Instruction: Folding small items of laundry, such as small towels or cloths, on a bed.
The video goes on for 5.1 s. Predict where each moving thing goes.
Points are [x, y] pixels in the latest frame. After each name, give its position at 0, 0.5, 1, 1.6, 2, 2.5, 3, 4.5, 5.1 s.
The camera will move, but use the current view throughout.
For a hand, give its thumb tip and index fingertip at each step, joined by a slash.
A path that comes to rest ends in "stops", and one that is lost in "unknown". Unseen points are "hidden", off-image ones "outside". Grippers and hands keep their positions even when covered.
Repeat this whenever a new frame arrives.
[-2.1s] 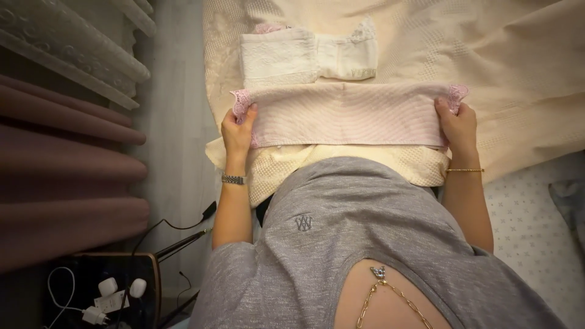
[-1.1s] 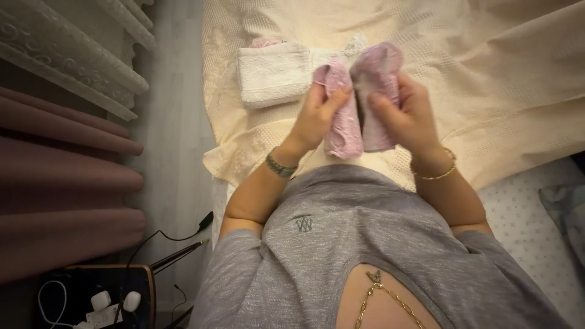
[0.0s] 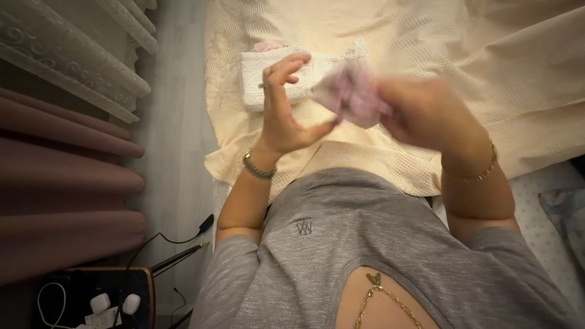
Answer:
pink striped towel with lace trim: [352, 94] [355, 138] [326, 141] [348, 4] [343, 55] [351, 60] stops
white terry towel: [265, 80] [265, 80] [265, 80] [265, 80] [283, 62] [287, 95] [284, 95] [303, 96] [341, 102]
left hand: [336, 118]/[306, 69] [322, 178]/[329, 178] [320, 173]/[332, 162] [263, 99]/[248, 87] [266, 93]/[246, 81] [253, 126]/[263, 122] [304, 118]/[295, 112] [309, 123]/[302, 118] [288, 121]/[280, 115]
right hand: [381, 106]/[371, 95] [369, 137]/[358, 128] [340, 178]/[326, 142] [353, 46]/[357, 25] [336, 92]/[337, 66] [335, 95]/[330, 104] [315, 112]/[314, 106] [309, 160]/[307, 135] [409, 91]/[404, 78]

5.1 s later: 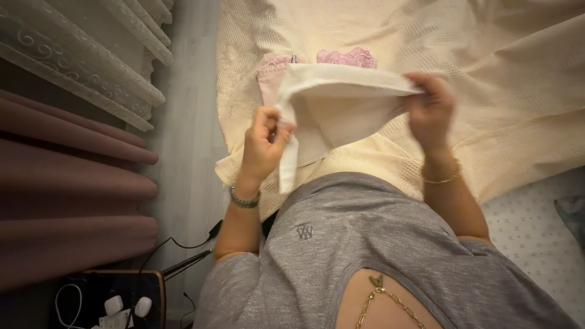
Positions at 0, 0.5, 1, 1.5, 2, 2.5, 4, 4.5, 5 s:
white terry towel: [336, 105] [408, 113] [379, 103] [353, 100] [353, 119] [353, 119] [353, 131] stops
left hand: [290, 125]/[282, 118] [276, 157]/[280, 147] [225, 57]/[219, 56] [246, 96]/[250, 84] [268, 148]/[264, 143] [270, 146]/[265, 152] [266, 158]/[264, 147] [258, 113]/[263, 117] [260, 117]/[258, 120]
right hand: [411, 94]/[406, 80] [558, 81]/[561, 75] [539, 21]/[539, 34] [460, 92]/[462, 85] [438, 148]/[442, 143] [429, 161]/[435, 150] [441, 150]/[443, 158] [442, 100]/[440, 110] [444, 100]/[445, 109]

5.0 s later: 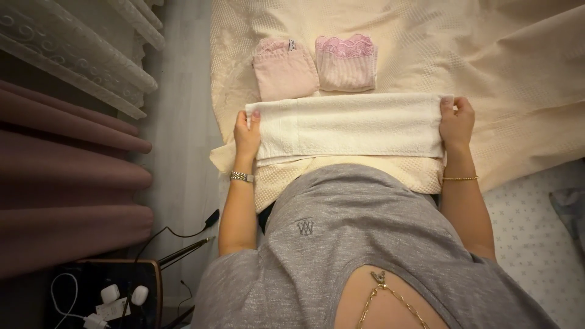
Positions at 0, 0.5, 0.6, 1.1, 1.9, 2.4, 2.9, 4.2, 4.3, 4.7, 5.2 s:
white terry towel: [349, 125] [352, 125] [356, 122] [355, 108] [357, 105] [355, 99] [352, 98] [345, 146] [342, 149] [329, 151] [348, 127]
left hand: [257, 110]/[255, 113] [257, 119]/[261, 108] [263, 113]/[267, 94] [351, 110]/[339, 82] [347, 110]/[346, 83] [343, 101]/[335, 73] [342, 100]/[328, 72] [318, 145]/[310, 133] [316, 147]/[307, 131] [314, 141]/[311, 126] [282, 122]/[273, 104]
right hand: [446, 95]/[446, 104] [445, 114]/[441, 104] [450, 106]/[442, 90] [361, 119]/[364, 94] [354, 132]/[357, 96] [364, 123]/[358, 92] [351, 137]/[356, 89] [366, 143]/[374, 131] [364, 146]/[382, 124] [338, 174]/[329, 150] [353, 124]/[352, 118]

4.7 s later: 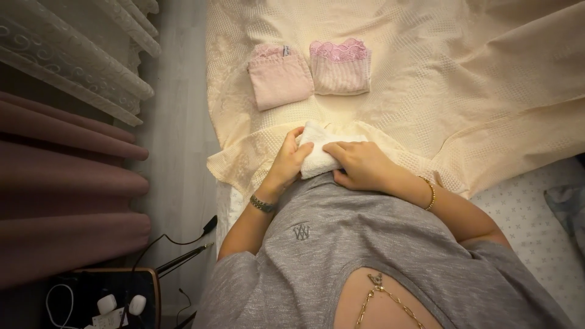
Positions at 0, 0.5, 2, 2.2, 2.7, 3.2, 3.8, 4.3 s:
white terry towel: [324, 151] [342, 127] [344, 65] stops
pale pink terry towel: [281, 78] [281, 78] [284, 76] [287, 90] [287, 92] [290, 106] [292, 104] [306, 115]
left hand: [310, 142]/[307, 128] [277, 124]/[268, 106] [266, 82]/[255, 60] [278, 118]/[293, 111] [304, 112]/[298, 105] [310, 121]/[291, 115] [301, 131]/[292, 125] [298, 118]/[295, 115]
right hand: [334, 173]/[325, 150] [348, 124]/[347, 119] [327, 106]/[327, 101] [330, 101]/[329, 99] [313, 116]/[314, 107] [304, 153]/[297, 145] [314, 121]/[313, 119] [313, 123]/[309, 119]

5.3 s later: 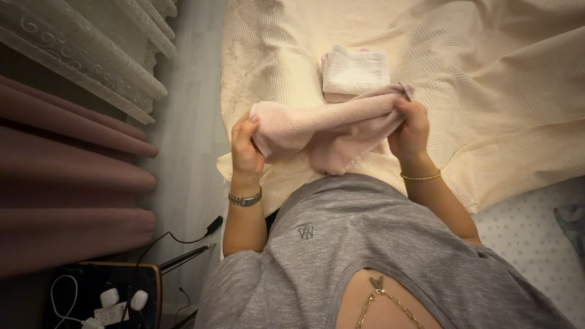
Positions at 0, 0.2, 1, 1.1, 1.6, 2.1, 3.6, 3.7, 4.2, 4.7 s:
pale pink terry towel: [331, 126] [337, 132] [349, 135] [354, 135] [343, 160] [342, 143] [317, 87] [313, 82] [303, 108] [302, 109]
left hand: [251, 117]/[266, 105] [265, 113]/[280, 112] [254, 130]/[254, 125] [254, 132]/[251, 127] [339, 173]/[320, 129] [334, 135]/[338, 127] [234, 84]/[228, 86] [238, 97]/[235, 96] [293, 139]/[296, 129] [332, 144]/[333, 135]
right hand: [403, 101]/[392, 102] [422, 98]/[403, 92] [484, 109]/[448, 120] [490, 124]/[457, 124] [388, 169]/[373, 167] [377, 149]/[378, 122] [408, 65]/[402, 61] [385, 92]/[376, 85] [349, 147]/[337, 139] [350, 139]/[348, 134]

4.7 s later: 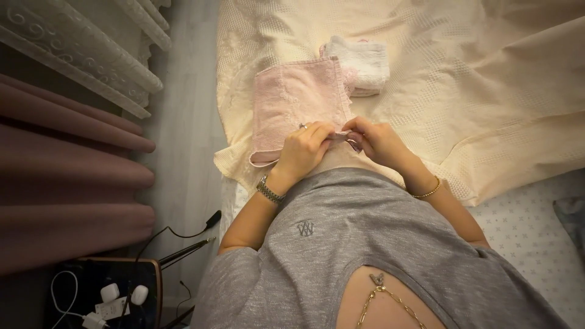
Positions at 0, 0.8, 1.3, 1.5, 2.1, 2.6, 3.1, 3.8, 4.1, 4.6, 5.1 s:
pale pink terry towel: [300, 105] [299, 106] [298, 106] [300, 105] [304, 117] [303, 109] [301, 107] [322, 95] [327, 104] [319, 121] [285, 83]
left hand: [330, 140]/[331, 131] [337, 145]/[334, 141] [334, 145]/[329, 134] [304, 156]/[305, 146] [258, 129]/[257, 127] [264, 88]/[259, 91] [265, 100]/[269, 106] [327, 114]/[318, 94] [327, 123]/[319, 103] [304, 121]/[300, 113] [268, 72]/[268, 76]
right hand: [349, 136]/[346, 130] [347, 139]/[345, 135] [350, 145]/[342, 138] [351, 144]/[346, 140] [361, 118]/[360, 115] [338, 91]/[343, 88] [333, 109]/[336, 114] [333, 117]/[337, 94] [338, 129]/[338, 98] [337, 125]/[344, 92] [345, 120]/[351, 104]

